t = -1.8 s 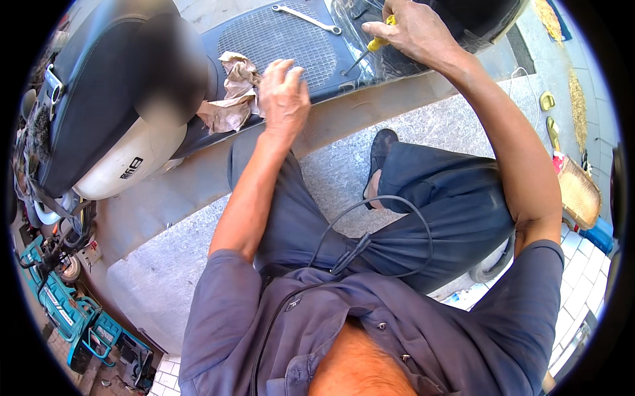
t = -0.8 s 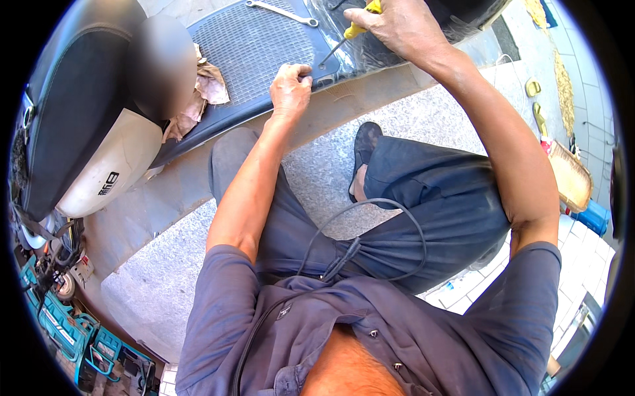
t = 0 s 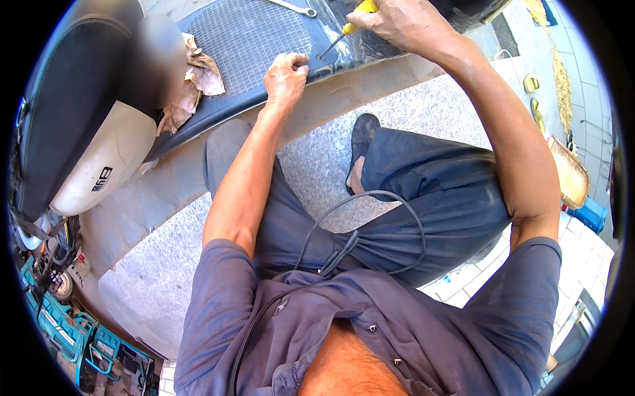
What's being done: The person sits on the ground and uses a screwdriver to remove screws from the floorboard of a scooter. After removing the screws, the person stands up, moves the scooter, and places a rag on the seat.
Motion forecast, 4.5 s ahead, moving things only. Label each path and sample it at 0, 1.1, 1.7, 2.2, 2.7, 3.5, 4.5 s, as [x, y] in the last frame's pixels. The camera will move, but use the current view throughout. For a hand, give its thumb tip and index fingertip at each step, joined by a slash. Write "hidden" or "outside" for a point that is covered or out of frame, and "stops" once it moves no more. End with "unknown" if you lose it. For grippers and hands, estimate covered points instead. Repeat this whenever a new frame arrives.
yellow-handled screwdriver: [349, 29] [340, 23] [331, 20] [335, 19] [327, 23] [333, 22] [332, 25]
left hand: [304, 69]/[305, 61] [323, 61]/[319, 58] stops
right hand: [352, 15]/[368, 2] [334, 6]/[353, 1] [330, 6]/outside [339, 8]/outside [325, 15]/outside [342, 10]/outside [340, 17]/[334, 3]

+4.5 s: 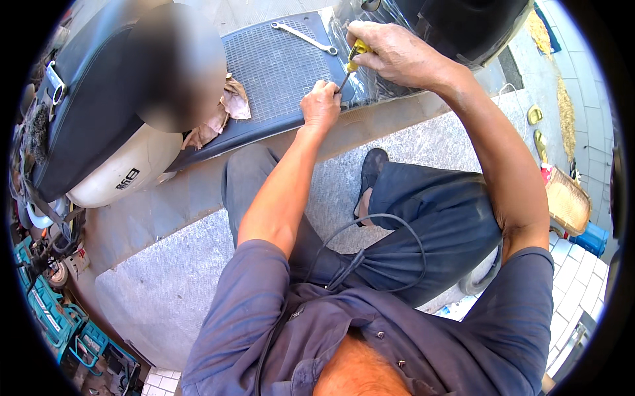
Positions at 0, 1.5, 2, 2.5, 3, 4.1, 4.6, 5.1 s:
yellow-handled screwdriver: [352, 65] outside outside outside outside outside outside outside
left hand: [340, 93]/[336, 92] [275, 92]/[267, 75] stops
right hand: [360, 59]/[355, 45] outside outside outside outside outside outside outside

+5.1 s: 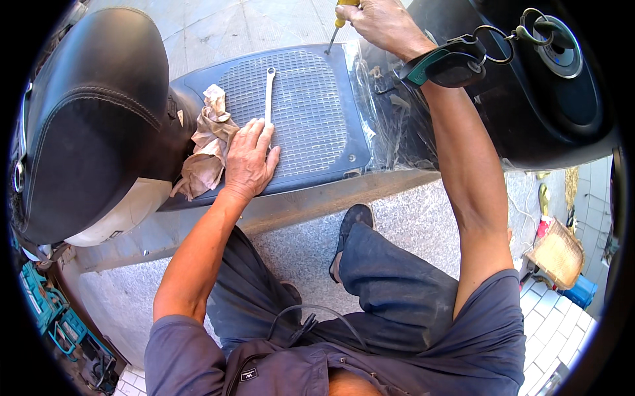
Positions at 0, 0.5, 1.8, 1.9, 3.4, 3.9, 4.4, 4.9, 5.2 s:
yellow-handled screwdriver: [339, 22] [334, 18] [340, 16] [340, 16] [347, 15] [358, 16] [363, 16] stops
right hand: [344, 6]/outside [331, 2]/outside outside outside outside outside outside outside outside/[381, 2]

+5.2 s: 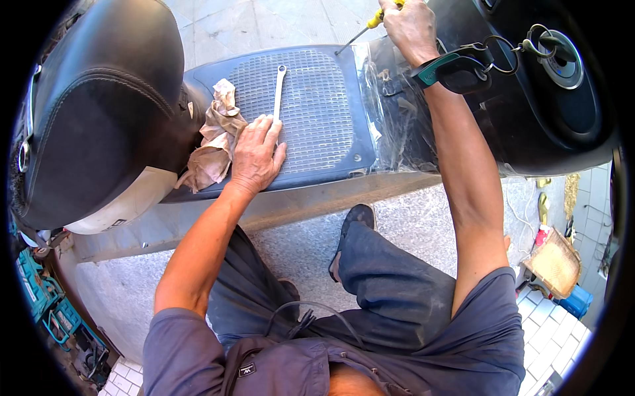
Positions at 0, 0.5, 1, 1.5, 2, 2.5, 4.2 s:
right hand: [384, 1]/[393, 8] [381, 3]/[398, 7] [365, 1]/outside outside/[379, 4] outside/[379, 7] [382, 1]/[384, 14] outside/[387, 4]

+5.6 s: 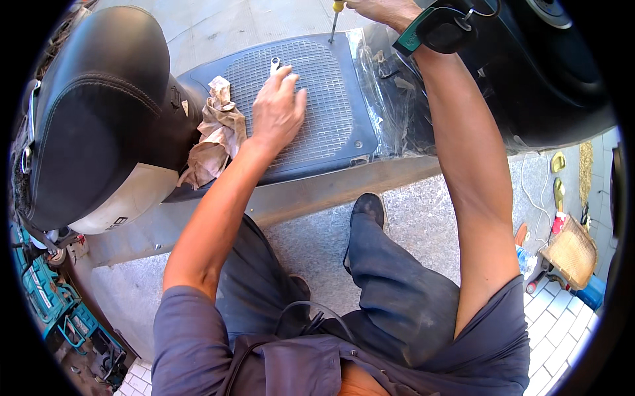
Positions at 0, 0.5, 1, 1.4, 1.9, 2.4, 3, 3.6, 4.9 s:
yellow-handled screwdriver: [337, 8] [332, 5] [339, 22] [329, 28] [343, 23] [334, 23] [344, 5] [336, 8] [338, 24]
left hand: [302, 93]/[295, 78] [339, 71]/[328, 44] [339, 70]/[335, 47] [329, 71]/[326, 49] [343, 69]/[339, 47] [341, 69]/[335, 47] [334, 45]/[329, 38] stops

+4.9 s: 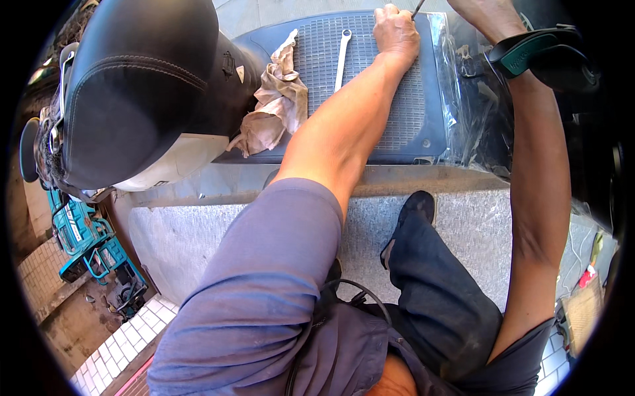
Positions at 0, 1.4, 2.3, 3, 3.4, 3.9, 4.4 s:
yellow-handled screwdriver: [419, 6] hidden [476, 118] [469, 141] [475, 146] [470, 145] [464, 151]
left hand: [411, 23]/[407, 21] [403, 25]/[398, 28] [403, 135]/[406, 114] stops
right hand: outside outside [510, 81]/[521, 83] [500, 112]/[512, 114] [502, 120]/[517, 117] [499, 119]/[514, 114] [486, 137]/[501, 120]

